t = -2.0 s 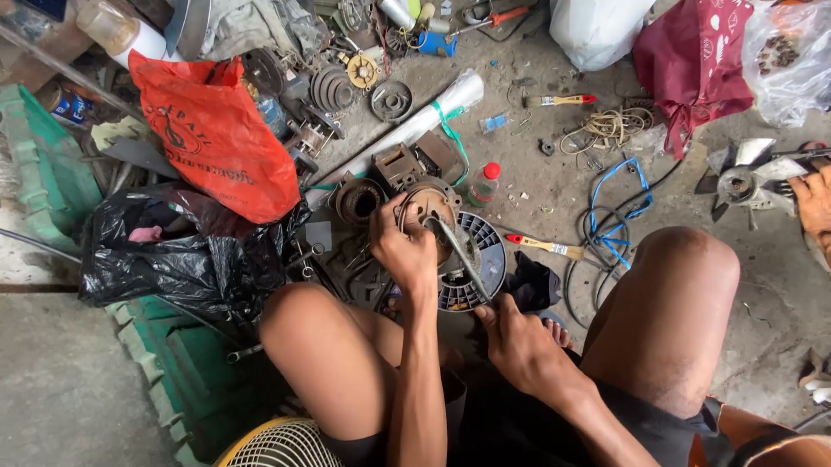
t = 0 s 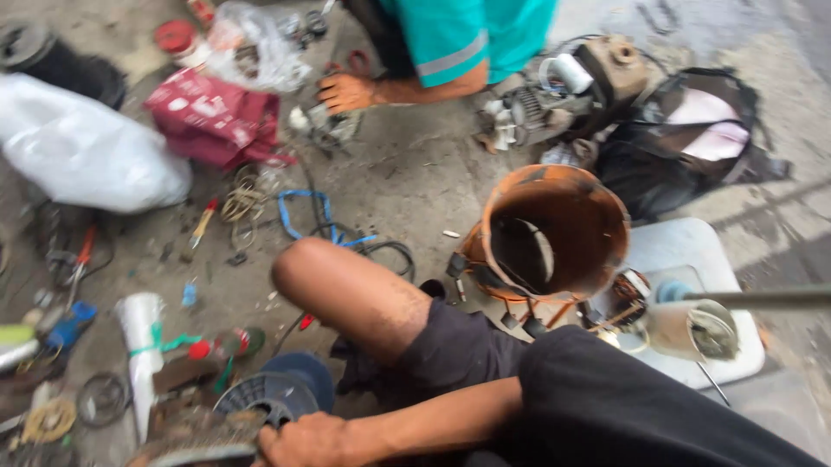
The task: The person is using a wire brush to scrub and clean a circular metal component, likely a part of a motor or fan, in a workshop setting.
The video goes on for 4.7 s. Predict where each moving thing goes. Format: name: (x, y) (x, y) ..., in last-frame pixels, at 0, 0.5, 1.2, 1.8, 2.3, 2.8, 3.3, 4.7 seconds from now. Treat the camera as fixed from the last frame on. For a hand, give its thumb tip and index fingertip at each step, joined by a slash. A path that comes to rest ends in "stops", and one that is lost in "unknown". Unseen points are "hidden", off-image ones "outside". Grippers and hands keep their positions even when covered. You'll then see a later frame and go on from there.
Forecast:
rusty circular metal housing: (175, 454) outside outside outside outside outside outside outside
long narrow metal brush tool: (223, 451) outside outside outside outside (165, 464) outside (180, 451)
left hand: (168, 435)/(167, 423) outside outside outside outside outside outside outside
right hand: (262, 465)/(285, 444) outside outside outside outside/(257, 457) outside/(252, 450) outside/(243, 449) (232, 461)/(260, 440)

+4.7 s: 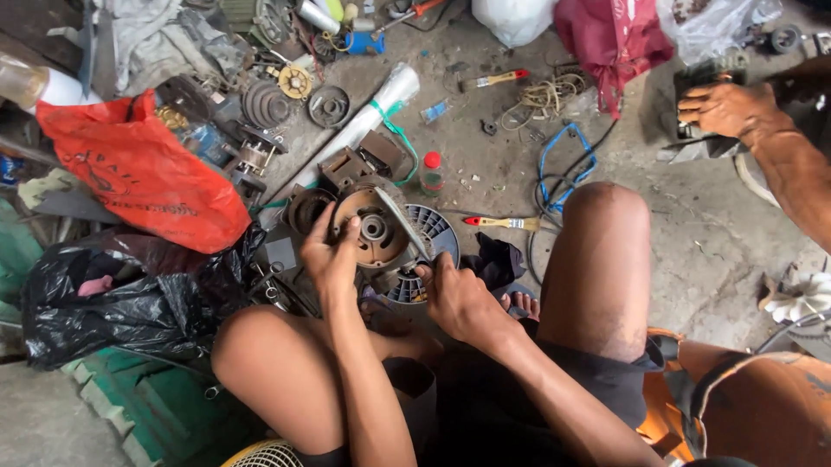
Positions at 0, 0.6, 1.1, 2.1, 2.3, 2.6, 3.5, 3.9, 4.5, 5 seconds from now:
rusty circular metal housing: (374, 227) (367, 226) (372, 222) hidden hidden hidden (300, 252) (335, 243) (352, 236) (361, 239)
long narrow metal brush tool: (406, 228) (410, 246) (414, 245) hidden hidden hidden (334, 253) (367, 242) (379, 236) (387, 242)
right hand: (426, 271)/(442, 278) (428, 284)/(442, 304) (431, 286)/(437, 298) unknown

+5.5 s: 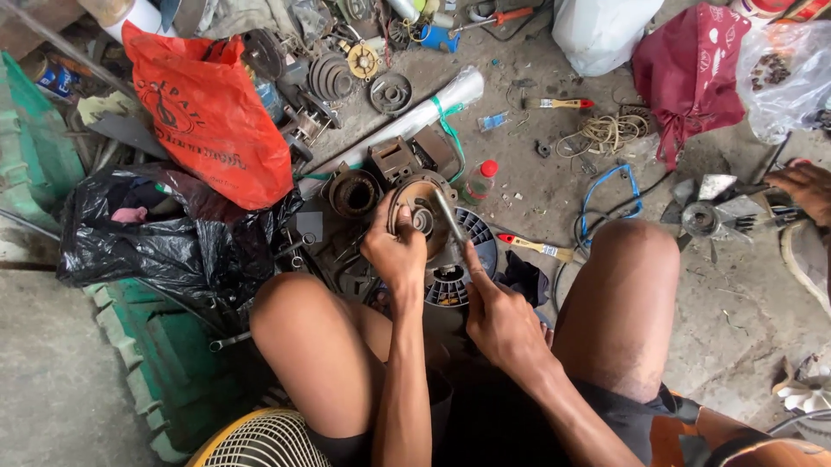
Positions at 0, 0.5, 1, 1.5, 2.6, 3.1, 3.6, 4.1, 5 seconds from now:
rusty circular metal housing: (422, 218) (419, 220) (413, 224) (416, 224) (417, 224) (421, 226) (425, 232) (417, 239) (417, 234)
long narrow metal brush tool: (452, 226) (452, 238) (449, 257) (452, 257) (454, 252) (453, 243) (458, 259) (448, 257) (453, 245)
left hand: (404, 211)/(392, 190) (404, 217)/(394, 192) (398, 215)/(394, 199) (402, 218)/(390, 195) (399, 217)/(390, 198) (408, 232)/(393, 202) (413, 237)/(398, 206) (399, 230)/(390, 209) (401, 228)/(393, 206)
right hand: (476, 294)/(469, 243) (477, 315)/(469, 262) (467, 328)/(460, 274) (474, 332)/(468, 272) (487, 325)/(475, 272) (475, 318)/(471, 268) (477, 329)/(475, 279) (467, 326)/(465, 274) (470, 323)/(468, 268)

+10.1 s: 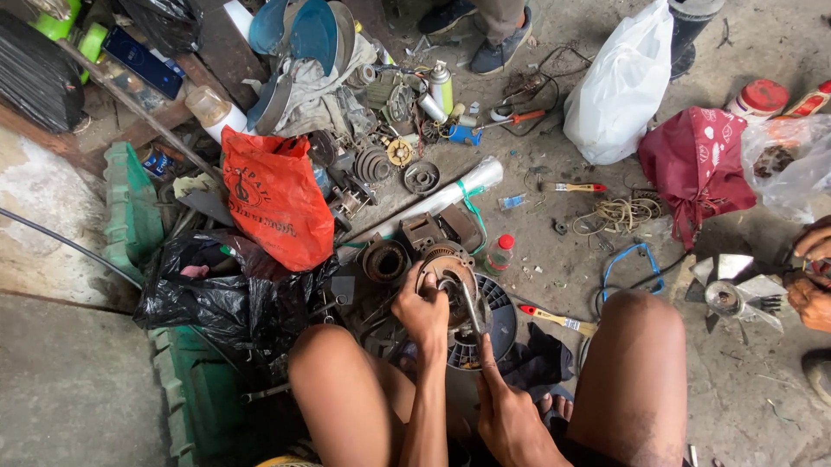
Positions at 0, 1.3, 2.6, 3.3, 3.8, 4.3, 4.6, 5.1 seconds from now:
long narrow metal brush tool: (474, 317) (481, 320) (478, 321) (478, 291) (482, 299) (483, 287) (489, 316) (481, 309)
left hand: (433, 291)/(422, 264) (432, 283)/(425, 267) (433, 278)/(427, 261) (432, 282)/(425, 265) (435, 282)/(424, 265) (442, 278)/(437, 265) (447, 279)/(430, 269) (445, 285)/(422, 278)
right hand: (485, 386)/(488, 335) (490, 398)/(494, 343) (489, 389)/(494, 335) (489, 362)/(494, 310) (498, 365)/(497, 315) (502, 355)/(494, 309) (503, 380)/(503, 329) (511, 375)/(498, 327)

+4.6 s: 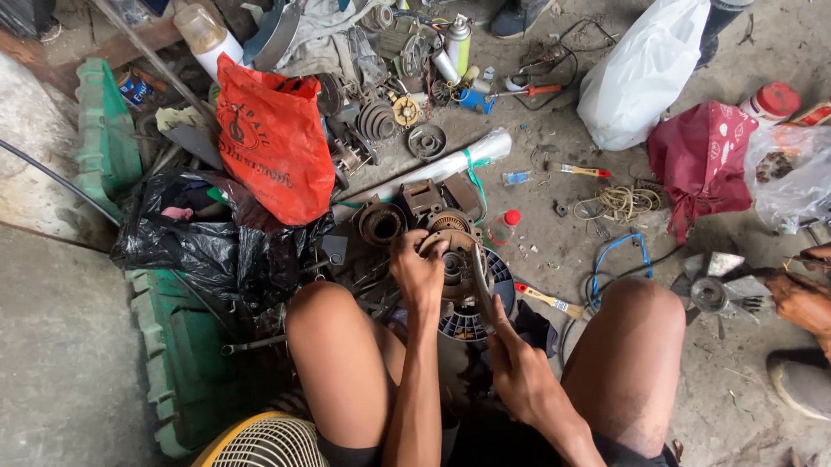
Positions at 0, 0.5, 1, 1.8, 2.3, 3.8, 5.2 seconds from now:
long narrow metal brush tool: (483, 283) (475, 275) (473, 259) (469, 253) (468, 255) (478, 274) (502, 276)
left hand: (439, 245)/(423, 233) (438, 251)/(414, 242) (424, 256)/(415, 237) (422, 261)/(415, 225) (427, 242)/(410, 242) (434, 239)/(409, 237) (442, 251)/(432, 256)
right hand: (494, 347)/(497, 296) (502, 341)/(492, 294) (490, 329)/(488, 283) (494, 325)/(487, 277) (486, 328)/(484, 279) (496, 351)/(496, 287) (511, 331)/(525, 285)

